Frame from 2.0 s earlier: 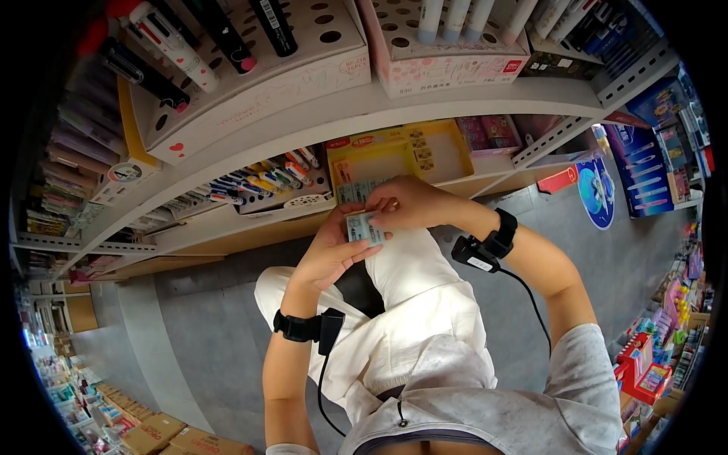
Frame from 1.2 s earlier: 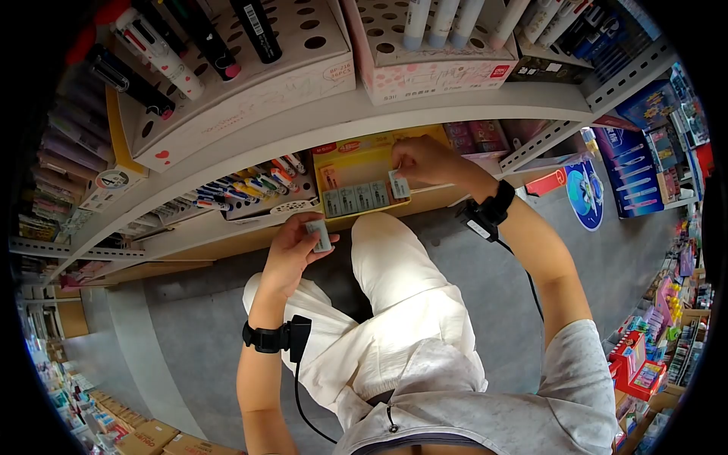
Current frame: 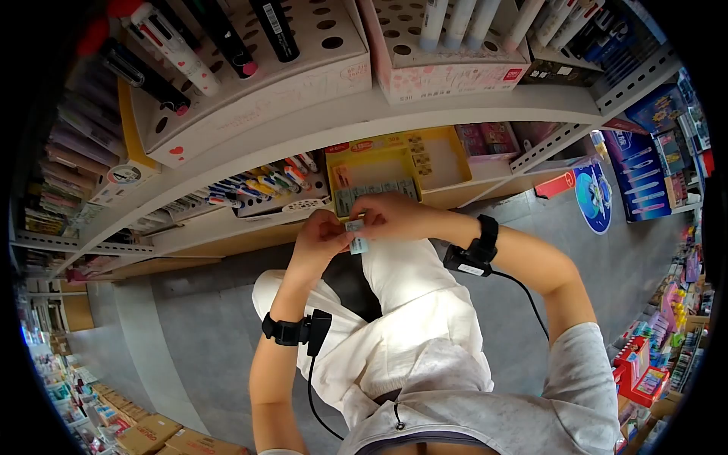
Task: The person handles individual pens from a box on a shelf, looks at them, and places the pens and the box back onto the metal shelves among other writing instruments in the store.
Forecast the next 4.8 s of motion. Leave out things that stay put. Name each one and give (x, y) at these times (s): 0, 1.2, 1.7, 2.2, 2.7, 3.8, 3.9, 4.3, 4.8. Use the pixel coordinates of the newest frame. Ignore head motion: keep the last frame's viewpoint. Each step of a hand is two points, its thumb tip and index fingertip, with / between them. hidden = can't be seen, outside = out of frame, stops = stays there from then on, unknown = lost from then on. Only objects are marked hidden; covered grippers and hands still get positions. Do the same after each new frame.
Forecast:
small grey-green packaged eraser: (356, 235) (360, 173) (355, 174) (363, 169) (363, 169) (363, 169) (363, 169) hidden hidden
left hand: (349, 229)/(341, 220) (338, 229)/(337, 207) (337, 230)/(337, 207) (338, 234)/(340, 210) (344, 234)/(346, 209) (346, 223)/(344, 192) (347, 229)/(342, 191) (192, 253)/(196, 221) (194, 237)/(191, 198)
right hand: (360, 232)/(358, 219) (362, 164)/(366, 151) (363, 168)/(364, 159) (378, 163)/(377, 157) (420, 208)/(419, 200) (420, 190)/(415, 182) (422, 190)/(417, 183) (527, 163)/(540, 137) (595, 98)/(616, 73)

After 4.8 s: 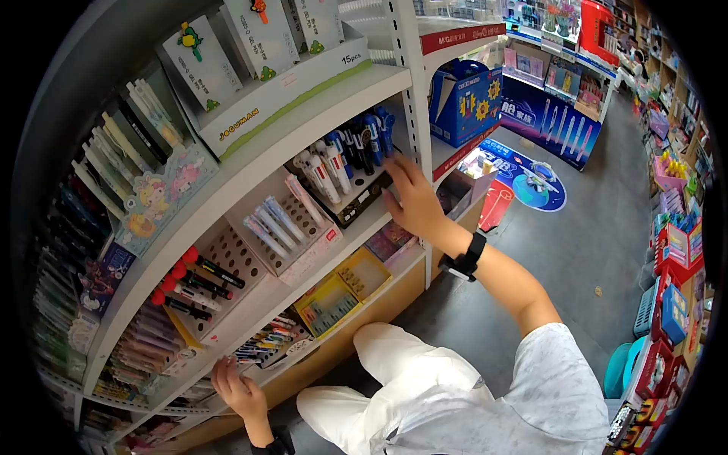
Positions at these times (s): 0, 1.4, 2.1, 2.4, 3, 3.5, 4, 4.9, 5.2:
left hand: (236, 376)/(228, 356) (342, 242)/(341, 216) (331, 255)/(327, 223) (346, 256)/(345, 228) (225, 347)/(207, 327) (223, 348)/(200, 327) (226, 352)/(201, 332) (235, 339)/(222, 318) (235, 340)/(222, 318)
right hand: (389, 192)/(384, 167) (397, 183)/(397, 171) (407, 179)/(397, 169) (404, 179)/(397, 172) (273, 296)/(253, 288) (267, 293)/(249, 282) (267, 300)/(248, 287) (283, 296)/(263, 284) (284, 297)/(262, 283)

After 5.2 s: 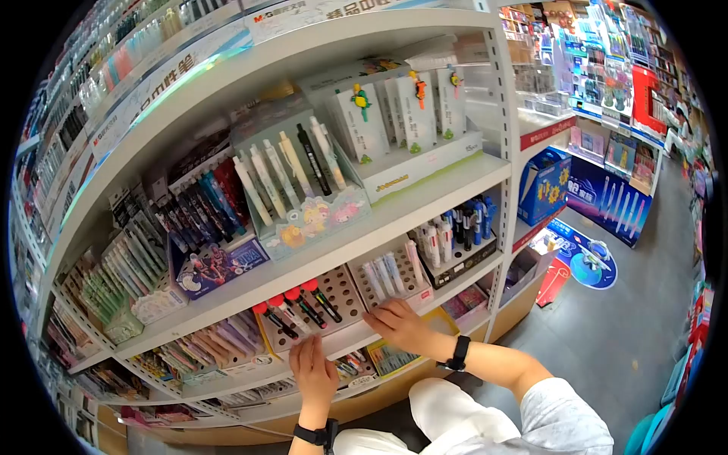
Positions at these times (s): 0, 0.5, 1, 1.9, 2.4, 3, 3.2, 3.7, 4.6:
left hand: (321, 357)/(317, 335) (318, 358)/(314, 334) (322, 360)/(315, 337) (148, 315)/(157, 295) (163, 234)/(159, 218) (180, 252)/(184, 247) stops
right hand: (381, 328)/(367, 312) (380, 323)/(365, 315) (380, 327)/(365, 316) (328, 311)/(306, 303) (183, 270)/(170, 255) (225, 207)/(212, 198) (237, 214)/(221, 202) (233, 221)/(214, 208) (234, 286)/(225, 274)

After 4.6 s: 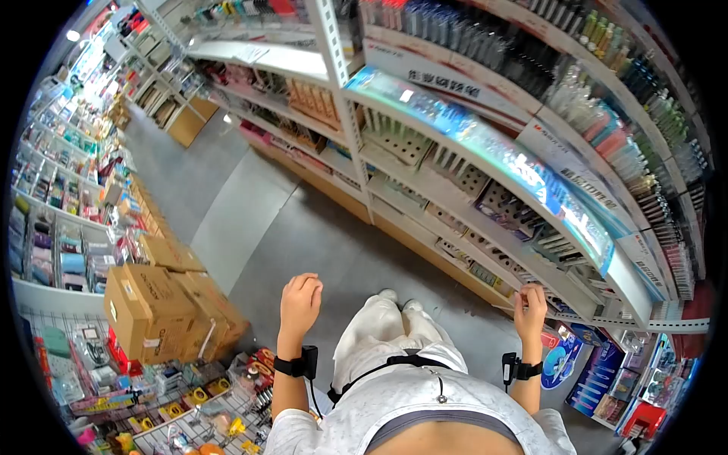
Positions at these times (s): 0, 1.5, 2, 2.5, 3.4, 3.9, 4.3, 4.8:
left hand: (319, 285)/(319, 283) (214, 314)/(213, 311) (221, 259)/(222, 252) (350, 145)/(362, 134) (573, 75)/(584, 70) (575, 71)/(581, 66) (577, 78)/(572, 70) (577, 79)/(571, 71)
right hand: (519, 292)/(522, 292) (476, 346)/(482, 348) (462, 338)/(472, 332) (571, 249)/(578, 237) (591, 97)/(595, 86) (597, 94)/(597, 96) stops

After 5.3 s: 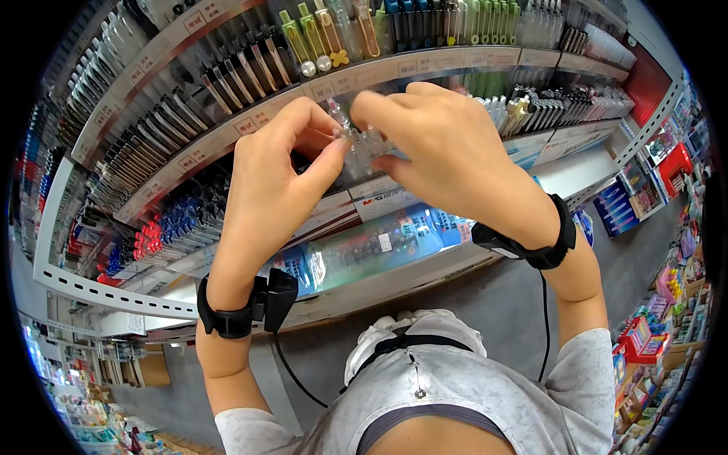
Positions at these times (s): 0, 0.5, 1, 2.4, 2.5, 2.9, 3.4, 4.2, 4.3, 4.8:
clear pen with pink top: (344, 122) (344, 122) (344, 121) (343, 144) (342, 141) (344, 137) (343, 148) (345, 134) (342, 127) (342, 127)
left hand: (342, 142)/(331, 137) (336, 140)/(328, 136) (337, 142)/(331, 135) (329, 172)/(323, 160) (331, 171)/(327, 159) (331, 171)/(331, 163) (329, 170)/(331, 160) (326, 170)/(322, 153) (327, 172)/(323, 143) (351, 163)/(346, 120)
right hand: (388, 148)/(376, 122) (381, 145)/(375, 126) (384, 146)/(366, 121) (342, 137)/(351, 128) (345, 148)/(355, 131) (347, 128)/(355, 124) (346, 137)/(348, 131) (355, 142)/(356, 117) (380, 133)/(376, 109) (383, 142)/(371, 120)

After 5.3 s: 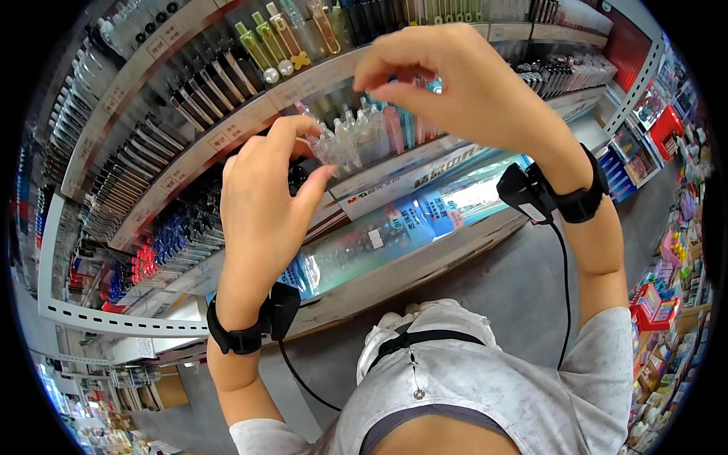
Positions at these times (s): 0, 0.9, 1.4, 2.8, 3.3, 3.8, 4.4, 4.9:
left hand: (319, 168)/(308, 127) (322, 168)/(307, 132) (317, 168)/(304, 131) (334, 169)/(328, 124) (335, 171)/(330, 128) (327, 171)/(323, 112) (252, 174)/(249, 143) (237, 188)/(232, 164)
right hand: (378, 103)/(370, 84) (363, 111)/(360, 103) (364, 89)/(361, 76) (363, 128)/(353, 108) (366, 131)/(358, 117) (367, 119)/(357, 108) (425, 79)/(413, 65) (360, 94)/(353, 83)

